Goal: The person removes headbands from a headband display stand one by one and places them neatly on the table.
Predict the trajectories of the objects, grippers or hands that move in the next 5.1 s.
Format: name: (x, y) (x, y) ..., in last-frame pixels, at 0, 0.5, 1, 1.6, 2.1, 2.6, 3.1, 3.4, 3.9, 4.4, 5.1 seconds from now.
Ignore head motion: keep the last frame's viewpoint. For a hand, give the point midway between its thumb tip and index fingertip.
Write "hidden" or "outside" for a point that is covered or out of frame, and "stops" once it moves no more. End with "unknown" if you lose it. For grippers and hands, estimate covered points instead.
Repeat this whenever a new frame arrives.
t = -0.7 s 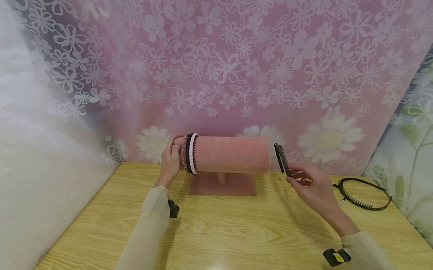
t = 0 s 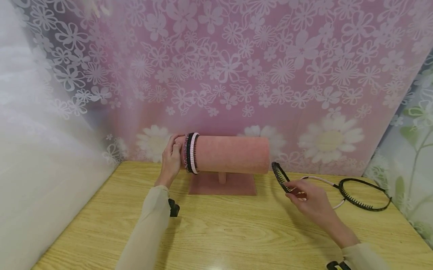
black toothed headband: (283, 178) (276, 185) (276, 190) stops
right hand: (290, 191) (279, 198) (273, 201) (271, 203) (282, 200) (295, 190) (294, 173) (289, 166) (277, 160) (262, 155) (238, 150)

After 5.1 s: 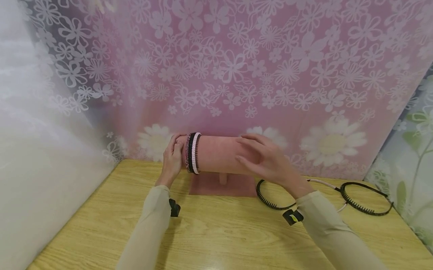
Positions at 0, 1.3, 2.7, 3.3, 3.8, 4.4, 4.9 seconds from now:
pale pink headband with black teeth: (196, 153) (196, 153) (196, 153) (196, 154) (201, 155) (203, 154) (207, 155)
right hand: (241, 151) (212, 145) (201, 142) (200, 149) (204, 146) (206, 147) (210, 146)

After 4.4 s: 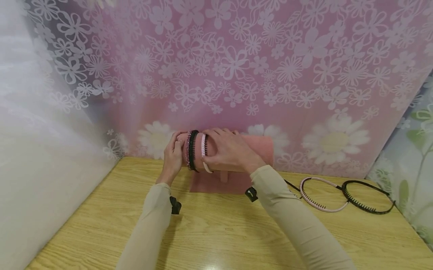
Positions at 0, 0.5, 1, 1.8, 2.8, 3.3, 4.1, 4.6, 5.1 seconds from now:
pale pink headband with black teeth: (204, 152) (208, 153) (213, 153) (220, 154) (227, 154) (231, 154) (236, 155) (240, 155) (244, 156)
right hand: (207, 145) (211, 144) (216, 144) (223, 145) (230, 145) (234, 145) unknown

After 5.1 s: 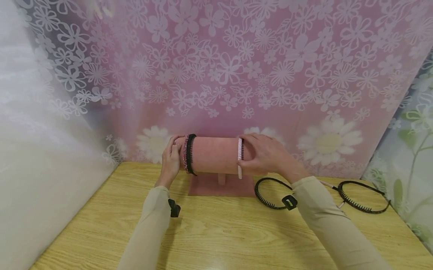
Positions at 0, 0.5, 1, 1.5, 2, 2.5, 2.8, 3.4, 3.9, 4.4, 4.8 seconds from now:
pale pink headband with black teeth: (240, 157) (244, 157) (248, 157) (251, 158) (256, 158) (259, 158) (261, 157) (264, 158) (265, 155) (264, 153) (269, 153)
right hand: (243, 149) (247, 150) (251, 150) (254, 151) (258, 151) (261, 151) (264, 151) (267, 151) (269, 154) (273, 158) (278, 161)

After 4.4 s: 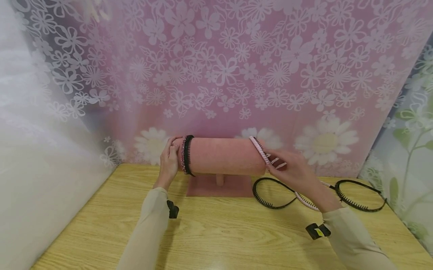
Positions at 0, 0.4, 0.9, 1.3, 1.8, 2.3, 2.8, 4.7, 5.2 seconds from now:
pale pink headband with black teeth: (261, 153) (266, 153) (279, 155) (293, 164) (307, 173) (321, 183) (338, 196) hidden hidden
right hand: (269, 158) (275, 161) (288, 166) (300, 176) (313, 185) (328, 197) (346, 213) unknown

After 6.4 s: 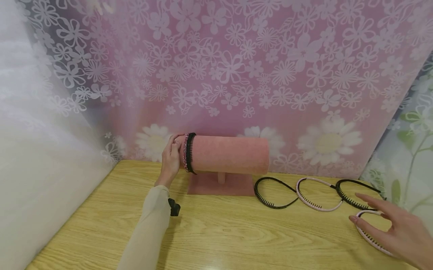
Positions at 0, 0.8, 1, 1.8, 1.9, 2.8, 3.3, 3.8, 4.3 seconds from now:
right hand: (357, 205) (330, 191) (325, 187) (301, 172) (299, 170) (270, 155) (255, 150) (241, 146) (229, 143)

